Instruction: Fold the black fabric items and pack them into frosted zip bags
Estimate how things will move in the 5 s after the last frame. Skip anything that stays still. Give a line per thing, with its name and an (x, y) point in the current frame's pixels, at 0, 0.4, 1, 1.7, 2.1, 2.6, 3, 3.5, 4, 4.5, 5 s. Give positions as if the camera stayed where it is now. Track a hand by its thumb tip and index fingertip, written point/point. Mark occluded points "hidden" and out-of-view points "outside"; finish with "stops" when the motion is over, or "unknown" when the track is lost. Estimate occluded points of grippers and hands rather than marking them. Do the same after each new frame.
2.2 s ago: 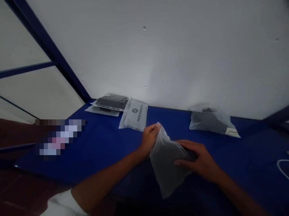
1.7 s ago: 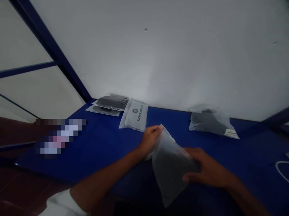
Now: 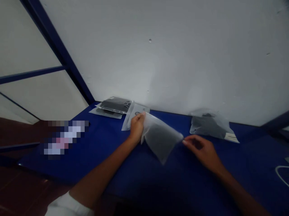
frosted zip bag with black item: (160, 138) (146, 117) (147, 120) stops
frosted zip bag with white label: (211, 127) (211, 125) (176, 144) (183, 157) (174, 178) (184, 140) (182, 135) (187, 141) (188, 141) (182, 138) (185, 140)
black fabric item: (210, 127) (210, 125) (174, 145) (180, 156) (172, 178) (185, 140) (182, 136) (188, 148) (190, 146) (189, 146) (197, 152)
left hand: (146, 112)/(145, 120) (136, 114)/(130, 111) (164, 127)/(164, 132) (181, 165)/(187, 146) (176, 151)/(173, 159) (180, 158)/(185, 154) (164, 134)/(170, 129) (170, 143)/(175, 142) (177, 148)/(176, 149) (179, 152)/(178, 152) (165, 143)/(169, 144)
right hand: (186, 142)/(187, 142) (206, 131)/(214, 119) (187, 146)/(179, 141) (191, 143)/(182, 132) (210, 145)/(182, 136) (203, 148)/(201, 152) (201, 141)/(195, 141) (188, 152)/(183, 141) (185, 151)/(184, 146) (184, 155)/(176, 140) (196, 148)/(190, 144)

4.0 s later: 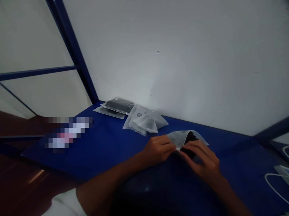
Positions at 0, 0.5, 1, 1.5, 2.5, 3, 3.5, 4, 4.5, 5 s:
frosted zip bag with white label: (186, 142) (181, 140) (183, 142) (183, 132) (196, 129) stops
black fabric item: (189, 145) (187, 147) (193, 152) (215, 152) (181, 161) (182, 164) (175, 164) (171, 167) (165, 166) (169, 164)
left hand: (176, 148)/(175, 149) (178, 152)/(177, 153) (164, 144)/(168, 146) (160, 142)/(171, 137) (170, 141)/(174, 137) (174, 168)/(182, 157) (149, 146)/(157, 146) (158, 169)/(174, 148) (165, 147)/(148, 158) (154, 164)/(151, 150)
right hand: (184, 152)/(183, 146) (182, 157)/(175, 141) (193, 150)/(188, 146) (220, 144)/(211, 131) (193, 165)/(182, 140) (190, 165)/(178, 139) (186, 159)/(179, 139) (182, 173)/(173, 148) (192, 154)/(195, 158) (198, 143)/(195, 148)

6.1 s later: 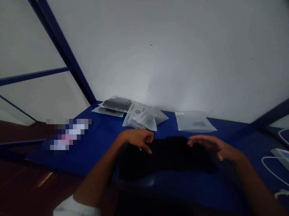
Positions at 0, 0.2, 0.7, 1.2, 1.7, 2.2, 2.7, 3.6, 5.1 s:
left hand: (151, 155)/(150, 144) (152, 154)/(150, 145) (154, 153)/(150, 145) (155, 153)/(151, 145) stops
right hand: (221, 161)/(191, 140) (201, 161)/(185, 140) (191, 155)/(180, 141) unknown

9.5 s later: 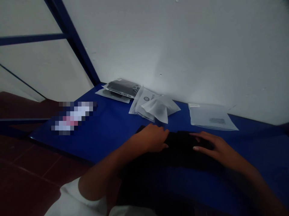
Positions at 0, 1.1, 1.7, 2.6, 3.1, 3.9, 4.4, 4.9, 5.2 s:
frosted zip bag with black item: (160, 107) (160, 107) (160, 107) (160, 107) (160, 107) (180, 112) (167, 110) (160, 128) (158, 126)
frosted zip bag with white label: (211, 118) (211, 118) (211, 118) (211, 118) (211, 118) (211, 118) (211, 118) (211, 118) (230, 112)
black fabric item: (175, 152) (176, 152) (179, 145) (189, 158) (185, 154) (225, 126) (262, 119) (229, 127) (213, 131)
left hand: (167, 147)/(164, 138) (167, 148)/(164, 138) (161, 143)/(167, 138) (189, 139)/(190, 126) (182, 138)/(189, 132) (165, 115)/(170, 110) (138, 95)/(146, 96) (169, 125)/(172, 127) (169, 125)/(172, 128)
right hand: (194, 147)/(189, 135) (194, 147)/(189, 134) (204, 135)/(201, 129) (195, 143)/(190, 132) (191, 153)/(192, 123) (228, 131)/(232, 117) (260, 122)/(271, 118) unknown

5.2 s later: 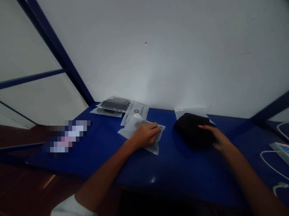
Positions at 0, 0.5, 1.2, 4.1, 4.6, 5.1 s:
frosted zip bag with white label: (192, 113) (174, 116) (171, 119) (181, 126) (195, 120) (183, 125)
black fabric item: (194, 131) (180, 151) (184, 159) hidden (196, 129) (188, 136)
left hand: (155, 131)/(158, 133) (162, 134)/(165, 124) (155, 129)/(160, 128) (180, 152)/(190, 145) (170, 133)/(170, 129) (179, 151)/(175, 147)
right hand: (198, 126)/(198, 127) (188, 141)/(181, 130) (189, 149)/(179, 126) unknown

